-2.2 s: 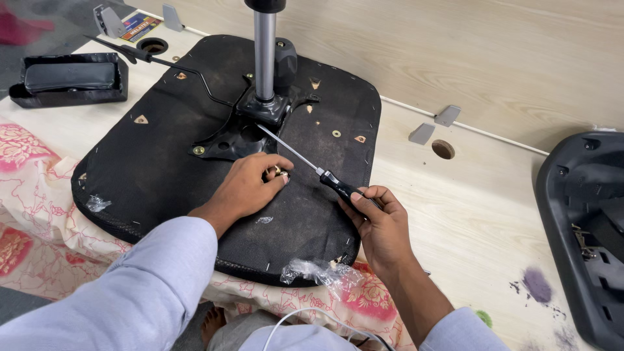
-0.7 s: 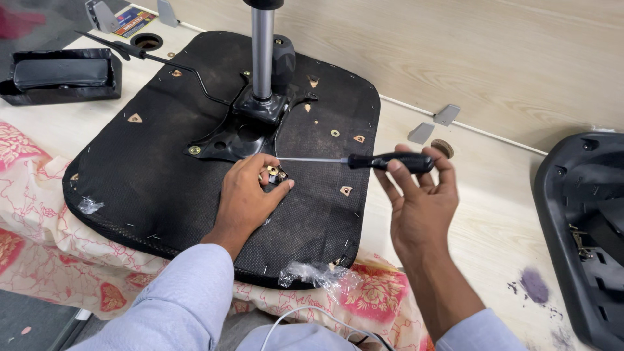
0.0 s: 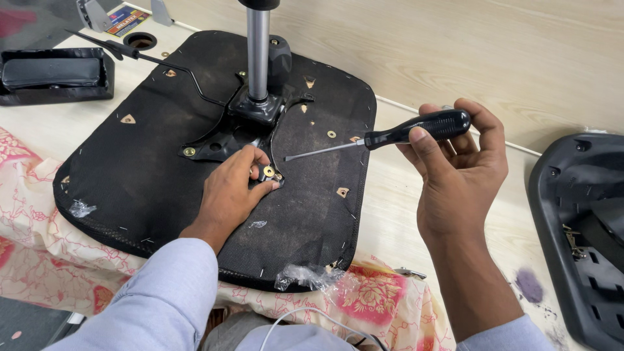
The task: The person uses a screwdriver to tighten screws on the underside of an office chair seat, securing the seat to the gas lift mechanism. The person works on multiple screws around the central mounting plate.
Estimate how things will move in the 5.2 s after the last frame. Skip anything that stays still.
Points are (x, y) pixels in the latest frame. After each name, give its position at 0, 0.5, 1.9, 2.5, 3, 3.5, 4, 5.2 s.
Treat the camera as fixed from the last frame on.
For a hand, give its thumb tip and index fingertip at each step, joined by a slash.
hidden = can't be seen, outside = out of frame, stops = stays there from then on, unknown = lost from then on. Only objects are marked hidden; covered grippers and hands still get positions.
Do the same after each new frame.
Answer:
black-handled screwdriver: (376, 139) (363, 131) (301, 150) (304, 148) (307, 150) (348, 115) (350, 99) (304, 88)
left hand: (276, 188)/(263, 166) (277, 187)/(273, 172) (248, 185)/(205, 130) (254, 184)/(201, 136) (247, 157)/(205, 134) (190, 129)/(203, 115) (270, 176)/(278, 155) (285, 180)/(280, 168)
right hand: (415, 132)/(453, 104) (398, 117)/(445, 60) (273, 194)/(291, 167) (274, 187)/(297, 172) (297, 175)/(309, 146) (361, 127)/(386, 103) (368, 62)/outside (294, 54)/outside

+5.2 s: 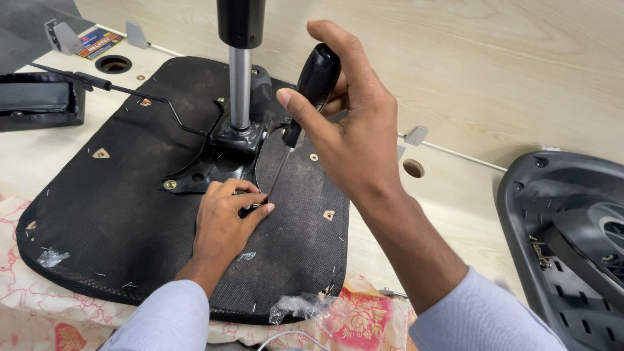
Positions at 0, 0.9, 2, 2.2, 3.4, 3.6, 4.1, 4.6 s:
black-handled screwdriver: (294, 129) (293, 128) (288, 133) (283, 133) (286, 135) (286, 137) (275, 141) (281, 147)
left hand: (271, 209)/(265, 197) (271, 209)/(261, 199) (268, 210)/(258, 202) (268, 209)/(261, 201) (266, 209)/(260, 200) (267, 213)/(253, 210) (270, 214)/(256, 209) (270, 212)/(260, 202)
right hand: (285, 95)/(314, 31) (291, 93)/(312, 21) (304, 119)/(308, 62) (280, 115)/(291, 59) (282, 95)/(288, 49) (286, 102)/(294, 37) (282, 115)/(272, 44) (263, 125)/(270, 67)

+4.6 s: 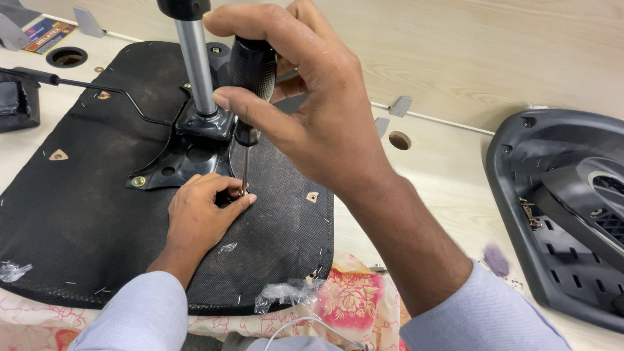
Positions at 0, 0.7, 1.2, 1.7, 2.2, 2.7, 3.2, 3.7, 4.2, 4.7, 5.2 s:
black-handled screwdriver: (249, 125) (261, 115) (251, 119) (246, 117) (243, 116) (249, 116) (255, 114) (246, 116) (261, 122) (250, 129) (252, 132)
right hand: (225, 101)/(224, 29) (278, 72)/(265, 26) (226, 67)/(233, 20) (228, 71)/(236, 16) (246, 59)/(241, 12) (258, 47)/(254, 14) (266, 56)/(264, 15) (256, 56)/(256, 23) (279, 64)/(282, 34) (271, 90)/(264, 41) (245, 89)/(249, 38)

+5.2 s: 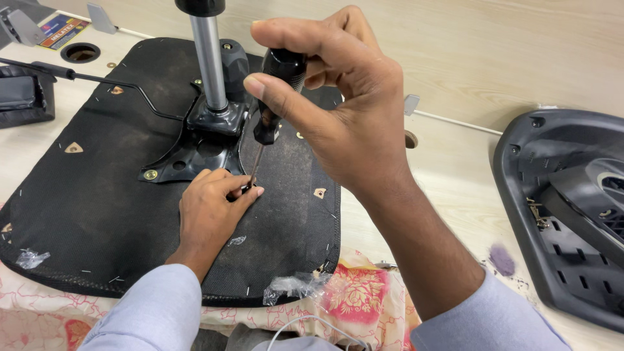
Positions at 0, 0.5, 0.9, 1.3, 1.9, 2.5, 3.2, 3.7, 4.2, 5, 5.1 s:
black-handled screwdriver: (266, 126) (265, 122) (263, 121) (270, 123) (282, 118) (270, 115) (280, 122) (269, 119) (276, 102) (266, 116) (269, 120)
right hand: (260, 83)/(266, 32) (262, 76)/(257, 19) (268, 57)/(257, 12) (291, 48)/(275, 9) (319, 54)/(299, 10) (290, 59)/(280, 23) (277, 84)/(289, 41) (266, 82)/(278, 25) (294, 39)/outside (255, 48)/(260, 11) (259, 52)/(269, 17)

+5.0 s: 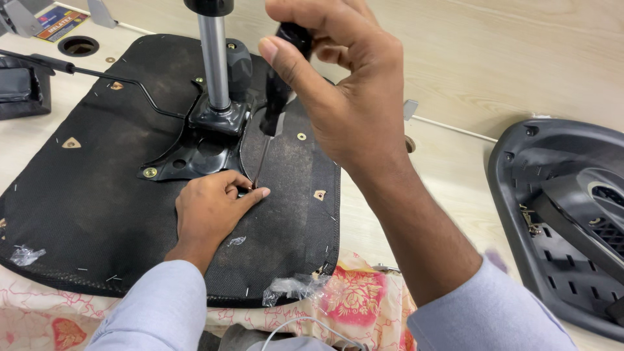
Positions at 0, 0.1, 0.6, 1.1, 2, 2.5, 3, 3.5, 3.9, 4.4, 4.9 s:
black-handled screwdriver: (272, 117) (276, 120) (277, 119) (279, 119) (286, 120) (291, 123) (278, 125) (280, 125) (272, 119) (283, 122) (276, 121)
right hand: (264, 48)/(270, 11) (268, 52)/(278, 17) (280, 53)/(277, 16) (287, 61)/(294, 19) (312, 62)/(306, 13) (325, 63)/(310, 17) (305, 68)/(292, 26) (283, 66)/(284, 29) (289, 70)/(278, 22) (300, 65)/(301, 25) (283, 57)/(285, 26)

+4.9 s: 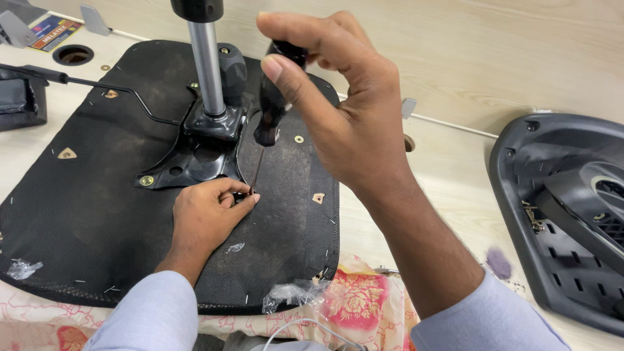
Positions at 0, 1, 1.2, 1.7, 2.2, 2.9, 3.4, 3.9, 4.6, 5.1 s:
black-handled screwdriver: (267, 128) (267, 124) (268, 132) (273, 126) (259, 134) (259, 130) (261, 137) (264, 136) (253, 143) (274, 136)
right hand: (272, 63)/(273, 31) (282, 69)/(280, 30) (266, 83)/(275, 48) (288, 76)/(287, 32) (262, 89)/(263, 45) (255, 77)/(263, 36) (269, 90)/(279, 48) (282, 94)/(281, 69) (243, 91)/(261, 77) (285, 73)/(308, 63)

